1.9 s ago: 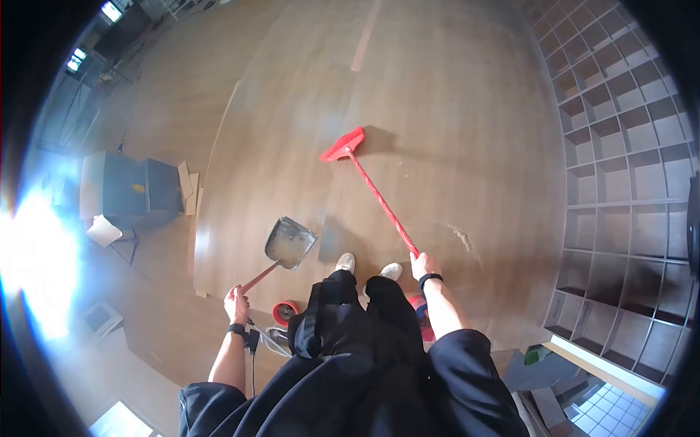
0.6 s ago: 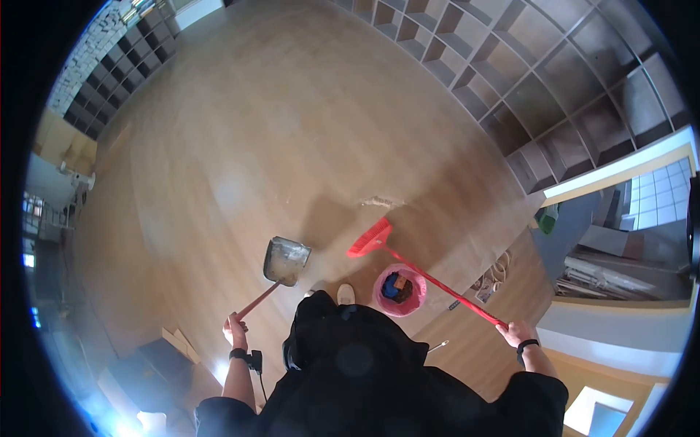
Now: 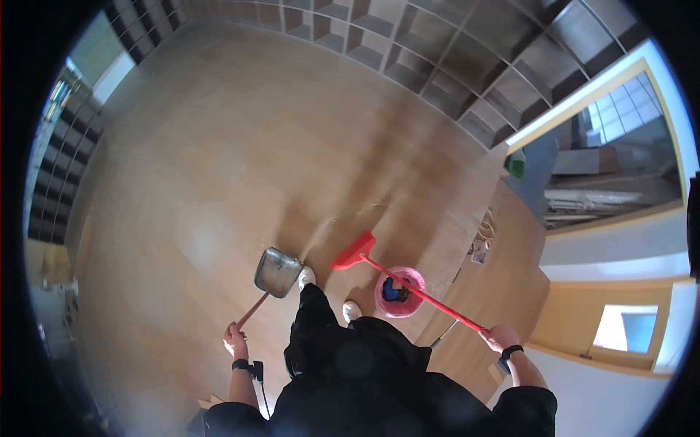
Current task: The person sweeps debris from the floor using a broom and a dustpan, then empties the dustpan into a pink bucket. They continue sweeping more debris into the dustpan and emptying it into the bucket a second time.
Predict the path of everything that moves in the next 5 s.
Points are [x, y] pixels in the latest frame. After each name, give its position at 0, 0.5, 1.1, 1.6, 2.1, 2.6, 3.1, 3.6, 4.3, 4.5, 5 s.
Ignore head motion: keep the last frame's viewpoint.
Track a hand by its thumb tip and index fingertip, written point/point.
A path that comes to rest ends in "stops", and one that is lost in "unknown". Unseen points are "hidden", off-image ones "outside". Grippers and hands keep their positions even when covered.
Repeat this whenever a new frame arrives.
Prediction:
red broom: [394, 277] [409, 272] [492, 277] [525, 213] [526, 209] [521, 243] [489, 287] [449, 313] [530, 267] [528, 251] [519, 252]
gray dustpan with red handle: [277, 273] [289, 280] [300, 285] [323, 258] [364, 224] [383, 213] [348, 213] [279, 234] [274, 255] [305, 240] [363, 225]
left hand: [233, 325]/[235, 322] [234, 321]/[236, 318] [237, 326]/[238, 322] [244, 312]/[252, 318] [253, 282]/[264, 285] [272, 225]/[281, 233] [246, 213]/[250, 221] [201, 241]/[203, 249] [192, 260]/[195, 270] [204, 260]/[207, 272] [235, 244]/[244, 251]
right hand: [484, 331]/[495, 337] [453, 404]/[450, 420] [488, 356]/[483, 370] [514, 268]/[511, 279] [523, 255]/[519, 262] [512, 311]/[506, 324] [454, 354]/[442, 368] [408, 394]/[392, 409] [510, 327]/[500, 337] [515, 300]/[506, 311] [495, 307]/[483, 322]

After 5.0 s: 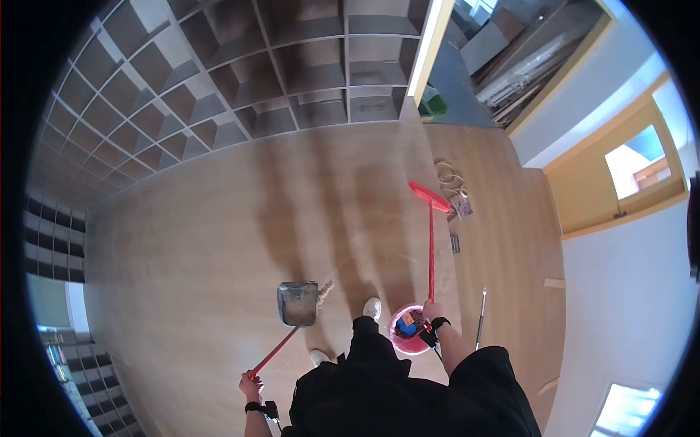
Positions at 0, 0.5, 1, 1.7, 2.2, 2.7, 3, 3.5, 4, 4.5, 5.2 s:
red broom: [431, 234] [396, 288] [367, 346] [379, 259] [376, 219] [388, 255] [373, 304] [357, 361] [364, 362] [435, 294] [427, 298]
gray dustpan with red handle: [297, 305] [290, 336] [263, 384] [258, 381] [273, 355] [296, 321] [281, 315] [266, 373] [280, 391] [278, 362] [281, 332]
left hand: [244, 372]/[250, 370] [245, 381]/[249, 381] [248, 406]/[254, 409] [247, 414]/[253, 415] [242, 425]/[248, 423] [228, 372]/[235, 374] [234, 379]/[240, 376] [242, 404]/[248, 404] [243, 410]/[252, 414] [234, 399]/[239, 404] [214, 363]/[218, 363]
right hand: [428, 297]/[428, 309] [392, 352]/[395, 358] [386, 413]/[393, 417] [395, 318]/[402, 331] [386, 283]/[393, 292] [401, 339]/[405, 344] [387, 383]/[391, 388] [384, 425]/[390, 428] [396, 431]/outside [432, 364]/[428, 377] [401, 354]/[393, 367]

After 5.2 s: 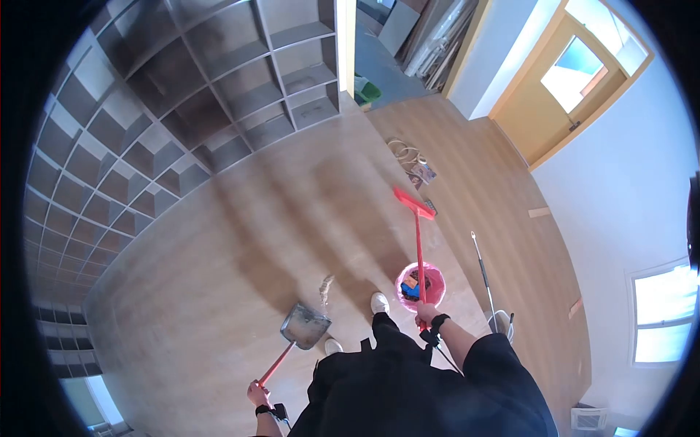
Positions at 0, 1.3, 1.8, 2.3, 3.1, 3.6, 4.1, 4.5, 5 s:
red broom: [419, 243] [325, 338] [341, 331] [362, 284] [328, 292] [313, 310] [278, 347] [287, 337] [297, 315]
gray dustpan with red handle: [304, 327] [275, 350] [273, 347] [275, 337] [270, 337] [267, 334] [269, 331] stops
left hand: [253, 382]/[257, 380] [259, 368]/[258, 370] [255, 367]/[254, 368] [259, 365]/[258, 366] [256, 359]/[256, 359] [260, 350]/[257, 351] [282, 342]/[278, 341] [281, 348]/[275, 344] [268, 349]/[266, 345]
right hand: [417, 300]/[416, 314] [375, 402]/[380, 413] [389, 394]/[393, 408] [376, 329]/[376, 340] [342, 322]/[344, 316] [325, 350]/[330, 344] [297, 406]/[305, 397] [321, 355]/[319, 354] [333, 313]/[337, 322]

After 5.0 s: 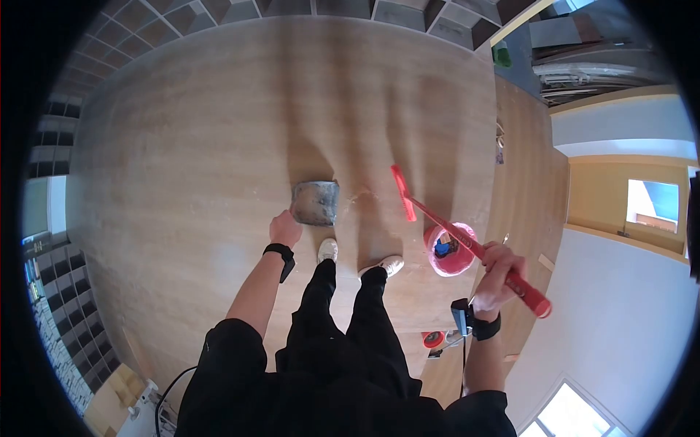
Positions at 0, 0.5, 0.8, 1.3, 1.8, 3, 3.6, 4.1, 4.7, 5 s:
red broom: [443, 223] [415, 231] [387, 230] [348, 243] [322, 252] [347, 273] [365, 245] [366, 238] [421, 204] [412, 207]
gray dustpan with red handle: [314, 203] [315, 198] [312, 195] [310, 195] [309, 193] [305, 202] [283, 210] [280, 210] [289, 213] [293, 210]
left hand: [294, 223]/[291, 216] [306, 212]/[299, 212] [312, 212]/[305, 209] [310, 207]/[302, 205] [315, 205]/[307, 208] [267, 222]/[265, 223] [261, 220]/[253, 224] [263, 223]/[259, 224] [261, 234]/[260, 234] [264, 234]/[262, 235]
right hand: [510, 253]/[501, 265] [377, 275]/[391, 283] [346, 297]/[366, 301] [302, 335]/[323, 331] [272, 354]/[292, 349] [345, 361]/[353, 368] [361, 299]/[363, 307] [369, 269]/[375, 275] [434, 240]/[440, 245] [396, 244]/[409, 248]

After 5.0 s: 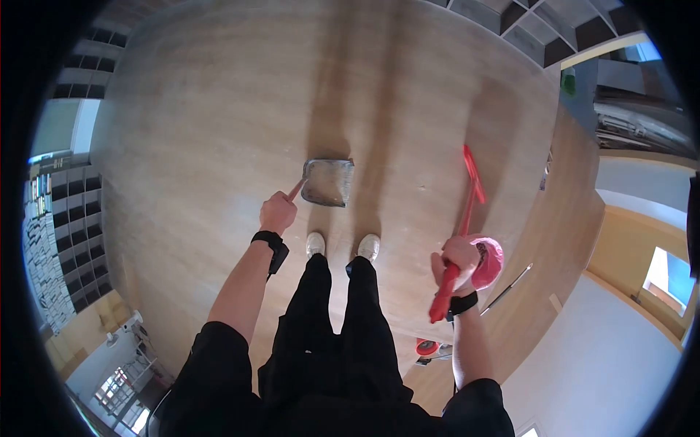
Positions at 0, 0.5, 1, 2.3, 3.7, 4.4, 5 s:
red broom: [466, 219] [409, 234] [297, 236] [244, 255] [255, 227] [210, 232] [201, 250]
gray dustpan with red handle: [327, 182] [326, 181] [300, 180] [307, 180] [265, 175] [261, 169] [252, 185]
left hand: [288, 201]/[286, 201] [282, 193]/[281, 194] [283, 189]/[276, 187] [284, 191]/[281, 190] [261, 199]/[256, 195] [253, 189]/[249, 191] [213, 216]/[216, 216]
right hand: [436, 254]/[449, 263] [346, 286]/[364, 296] [235, 294]/[249, 304] [206, 328]/[218, 335] [211, 274]/[219, 282] [175, 312]/[185, 314] [205, 328]/[213, 334]

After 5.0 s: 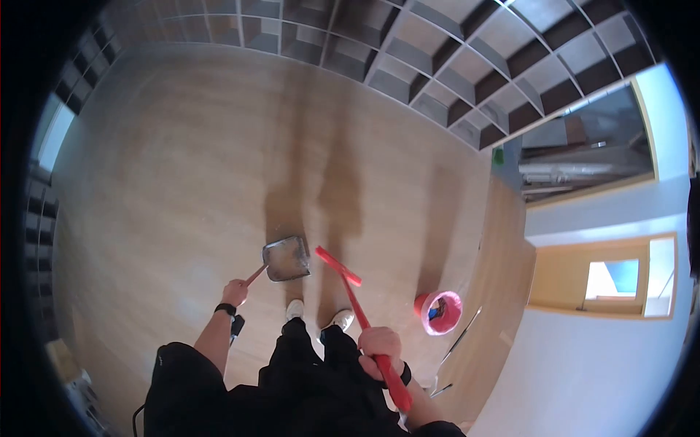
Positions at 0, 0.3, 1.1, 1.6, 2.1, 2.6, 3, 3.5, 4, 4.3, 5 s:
red broom: [353, 302] [363, 291] [349, 302] [337, 307] [342, 285] [315, 222] [313, 223] [317, 272] [324, 322] [328, 339] [302, 253]
gray dustpan with red handle: [285, 259] [278, 270] [279, 296] [281, 298] [256, 322] [256, 335] [259, 326] [273, 344] [272, 346] [270, 348] [272, 337]
left hand: [246, 284]/[245, 285] [242, 335]/[242, 332] [310, 380]/[319, 388] [295, 376]/[300, 384] [293, 385]/[302, 392] [302, 392]/[310, 398] [305, 387]/[314, 392] [312, 401]/[319, 403] [306, 394]/[313, 399] [305, 391]/[311, 396] [307, 395]/[317, 401]
right hand: [361, 356]/[371, 356] [372, 326]/[380, 323] [385, 328]/[384, 323] [371, 349]/[368, 344] [369, 317]/[374, 321] [333, 247]/[336, 250] [334, 266]/[336, 268] [359, 321]/[359, 318] [388, 361]/[391, 360] [398, 373]/[403, 376] [349, 281]/[356, 293]

